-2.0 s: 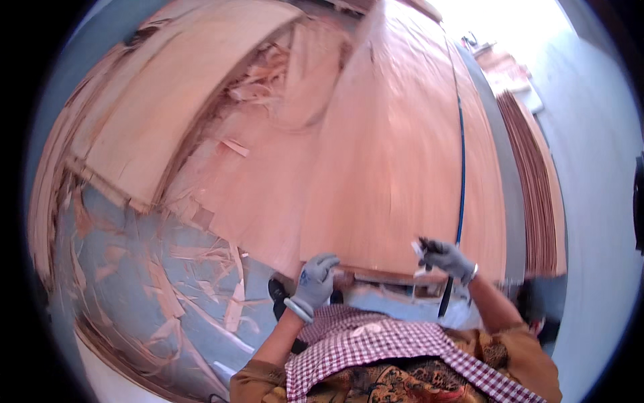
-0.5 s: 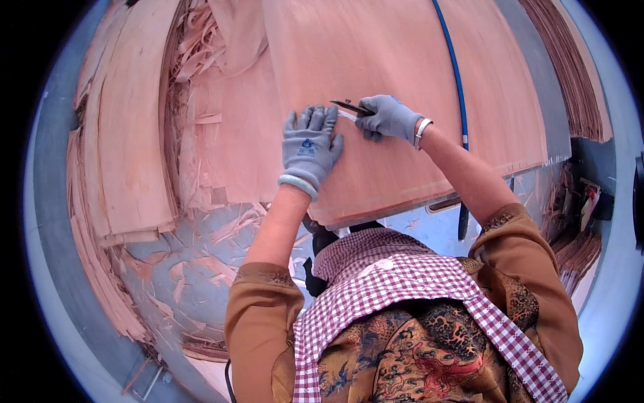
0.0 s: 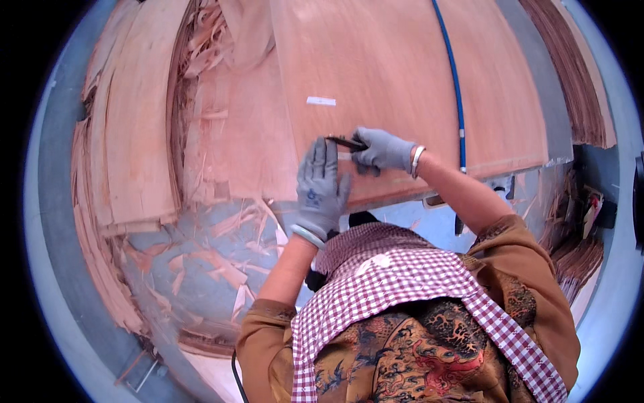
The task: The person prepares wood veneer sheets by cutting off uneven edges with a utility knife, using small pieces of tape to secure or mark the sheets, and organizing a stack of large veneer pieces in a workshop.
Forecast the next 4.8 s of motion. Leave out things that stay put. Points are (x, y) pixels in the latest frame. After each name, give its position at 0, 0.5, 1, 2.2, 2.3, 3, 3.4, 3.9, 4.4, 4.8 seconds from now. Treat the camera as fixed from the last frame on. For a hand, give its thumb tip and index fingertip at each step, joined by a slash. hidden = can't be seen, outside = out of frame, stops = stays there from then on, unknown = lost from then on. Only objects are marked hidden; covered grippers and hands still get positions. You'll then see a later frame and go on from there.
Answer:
black utility knife: (347, 143) (457, 141) (465, 134) (139, 192) (136, 192) (113, 217) (109, 238) (109, 232) (151, 250) (183, 228)
long blue rod with black handle: (457, 91) (433, 35) (432, 18) (108, 139) (107, 143) (94, 180) (88, 192) (84, 200) (97, 192) (112, 191)
long white tape strip: (344, 156) (363, 161) (358, 166) (358, 166) (358, 166) (358, 166) (358, 166) hidden hidden hidden
left hand: (337, 177)/(327, 151) (375, 185)/(367, 150) (351, 183)/(344, 162) (176, 312)/(176, 305) (170, 313)/(171, 307) (173, 319)/(175, 316) (110, 268)/(114, 261) (105, 252)/(107, 253) (110, 254)/(112, 252) (122, 256)/(126, 255)
right hand: (354, 165)/(357, 163) (453, 155)/(465, 149) (459, 138)/(455, 141) (133, 191)/(137, 193) (130, 190)/(134, 194) (109, 217)/(111, 218) (105, 236)/(107, 237) (106, 228)/(111, 232) (149, 245)/(151, 247) (180, 223)/(184, 221)

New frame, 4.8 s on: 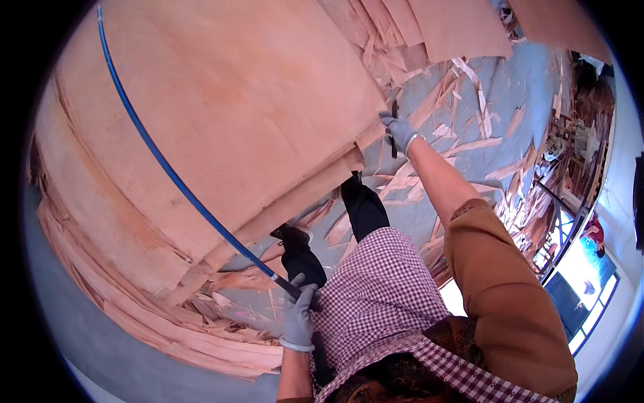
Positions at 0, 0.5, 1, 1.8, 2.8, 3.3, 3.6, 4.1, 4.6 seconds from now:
black utility knife: (393, 126) (385, 102) (385, 98) (388, 105) (144, 327) (171, 311) (216, 187) (297, 177) (317, 165)
long blue rod with black handle: (161, 161) (159, 160) (163, 164) (158, 151) (273, 254) (281, 268) (288, 278) (333, 245) (344, 236)
large wood veneer sheet with orange stain: (221, 96) (224, 88) (219, 88) (212, 79) (79, 152) (87, 142) (95, 165) (126, 203) (158, 183)
left hand: (307, 290)/(302, 279) (316, 288)/(309, 278) (315, 290)/(309, 281) (313, 293)/(306, 283) (287, 257)/(275, 253) (266, 257)/(289, 253) (259, 258)/(292, 259) (236, 278)/(237, 273) (177, 269)/(174, 273)
right hand: (382, 119)/(379, 115) (372, 111)/(374, 104) (377, 107)/(381, 91) (381, 117)/(382, 108) (156, 343)/(145, 326) (182, 325)/(176, 312) (206, 220)/(204, 179) (279, 196)/(283, 171) (301, 180)/(304, 154)

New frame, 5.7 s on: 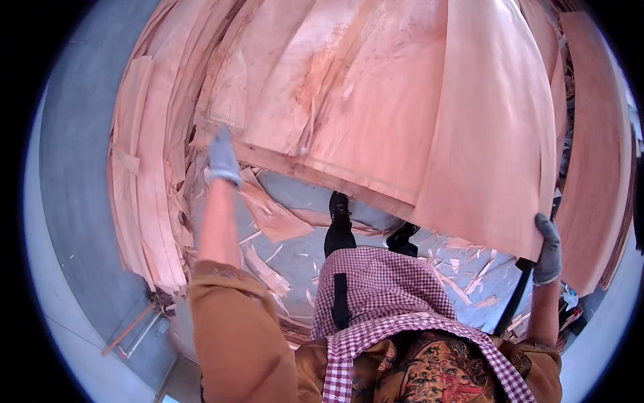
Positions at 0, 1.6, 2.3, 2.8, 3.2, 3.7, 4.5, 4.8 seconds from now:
black utility knife: hidden (602, 226) (595, 238) (595, 243) (568, 237) (566, 237) (593, 228) (505, 260)
long blue rod with black handle: (516, 297) (573, 314) (564, 316) (567, 314) (543, 297) (542, 293) (548, 318) (480, 299)
large wood veneer sheet with orange stain: (397, 91) (420, 109) (446, 60) (452, 91) (464, 83) (521, 98) (572, 94) (493, 72)
left hand: (225, 129)/(232, 130) (261, 160)/(267, 161) (290, 187)/(289, 183) (332, 180)/(319, 177) (358, 180)/(352, 171) (508, 213)/(504, 196) (378, 151)/(381, 126) (283, 160)/(289, 143)
right hand: (540, 216)/(531, 205) (595, 230)/(588, 217) (586, 248)/(580, 228) (586, 250)/(580, 229) (557, 244)/(553, 230) (558, 240)/(552, 228) (591, 241)/(580, 213) (507, 259)/(491, 259)

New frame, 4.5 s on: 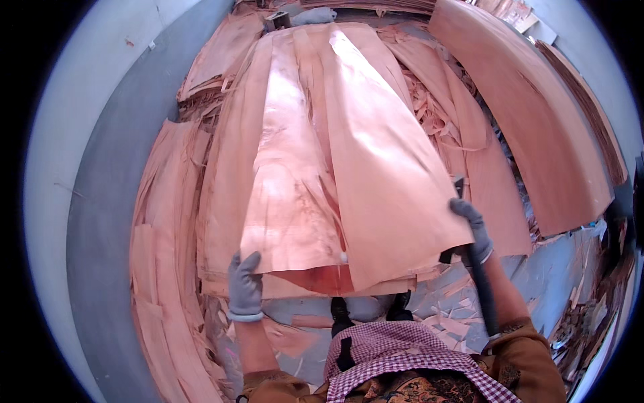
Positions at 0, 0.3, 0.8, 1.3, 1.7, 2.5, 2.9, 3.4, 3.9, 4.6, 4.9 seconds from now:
black utility knife: (460, 193) (443, 273) (415, 282) (426, 290) (434, 296) (436, 312) (436, 321) (441, 301) (449, 294) (444, 285) (442, 283)
long blue rod with black handle: (481, 287) (442, 314) (414, 302) (395, 293) (427, 281) (406, 201) (419, 218) (425, 212) (432, 191) (390, 209) (359, 211)
large wood veneer sheet with orange stain: (332, 156) (327, 172) (332, 178) (339, 183) (357, 172) (375, 166) (411, 186) (416, 195) (415, 177) (420, 204) (420, 204)
left hand: (257, 253)/(260, 243) (240, 274)/(242, 266) (247, 275)/(244, 273) (267, 308)/(265, 307) (313, 297)/(311, 293) (304, 329)/(303, 327) (308, 330)/(309, 329) (349, 326)/(355, 323) (372, 330)/(373, 328) (399, 319)/(402, 322) (370, 325)/(373, 329)
right hand: (462, 203)/(440, 197) (442, 271)/(432, 281) (403, 280)/(402, 278) (394, 317)/(397, 319) (420, 300)/(421, 304) (417, 315)/(417, 314) (431, 323)/(431, 321) (435, 303)/(433, 304) (445, 294)/(445, 296) (412, 305)/(411, 296) (444, 273)/(439, 274)

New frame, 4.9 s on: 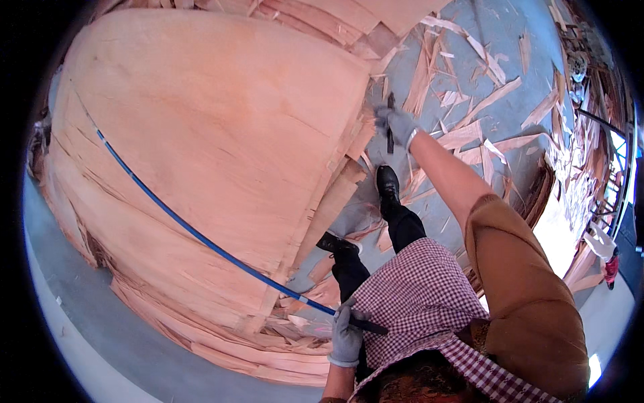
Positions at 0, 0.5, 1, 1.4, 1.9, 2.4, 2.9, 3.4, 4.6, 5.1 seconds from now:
black utility knife: (390, 123) (380, 93) (369, 81) (243, 227) (223, 303) (243, 327) (301, 287) (379, 253) hidden hidden
long blue rod with black handle: (186, 227) (194, 232) (186, 226) (183, 255) (122, 308) (144, 375) (145, 362) (134, 337) hidden hidden
large wood veneer sheet with orange stain: (206, 141) (222, 140) (207, 122) (178, 162) (120, 242) (136, 274) (151, 278) hidden hidden hidden
left hand: (343, 310)/(353, 301) (346, 306)/(354, 298) (340, 309)/(349, 303) (324, 329)/(333, 327) (290, 357)/(297, 357) (279, 376)/(281, 374) (286, 355)/(294, 354) (281, 347)/(290, 348) unknown
right hand: (379, 110)/(374, 115) (364, 74)/(369, 80) (342, 91)/(345, 83) (246, 226)/(238, 213) (222, 301)/(219, 294) (250, 324)/(248, 321) (312, 289)/(311, 288) (376, 254)/(377, 248) unknown

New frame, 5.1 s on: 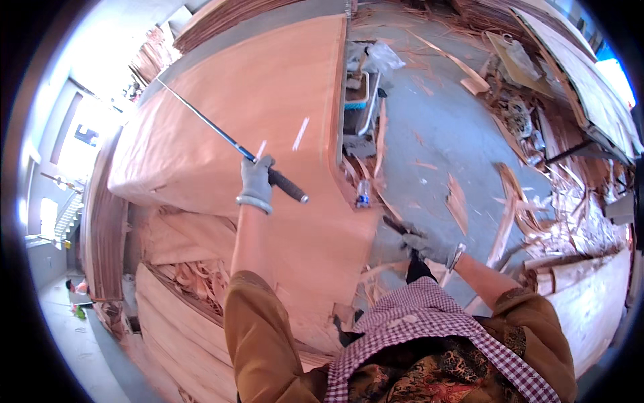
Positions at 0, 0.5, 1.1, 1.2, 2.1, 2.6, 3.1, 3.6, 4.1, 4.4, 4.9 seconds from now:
black utility knife: (397, 227) (305, 100) (305, 100) (305, 100) (305, 100) (305, 100) (305, 100) (305, 100) (305, 100) hidden hidden
long blue rod with black handle: (221, 131) (207, 139) hidden hidden (238, 123) (231, 94) stops
clear plastic bottle with blue label: (363, 193) (363, 193) (366, 196) (367, 202) (405, 258) (349, 334) (254, 384) outside outside (131, 350) (230, 394)
left hand: (263, 153)/(256, 152) (268, 149)/(262, 144) (270, 144)/(264, 136) (270, 143)/(264, 136) (295, 137)/(286, 133) (364, 382)/(363, 381) (395, 396)/(399, 392) outside outside outside outside
right hand: (406, 238)/(398, 226) (378, 153)/(375, 151) (361, 209)/(359, 207) (362, 207)/(361, 205) (412, 266)/(404, 269) (373, 331)/(362, 320) (256, 379)/(249, 375) outside outside (140, 366)/(135, 357) (228, 390)/(226, 384)

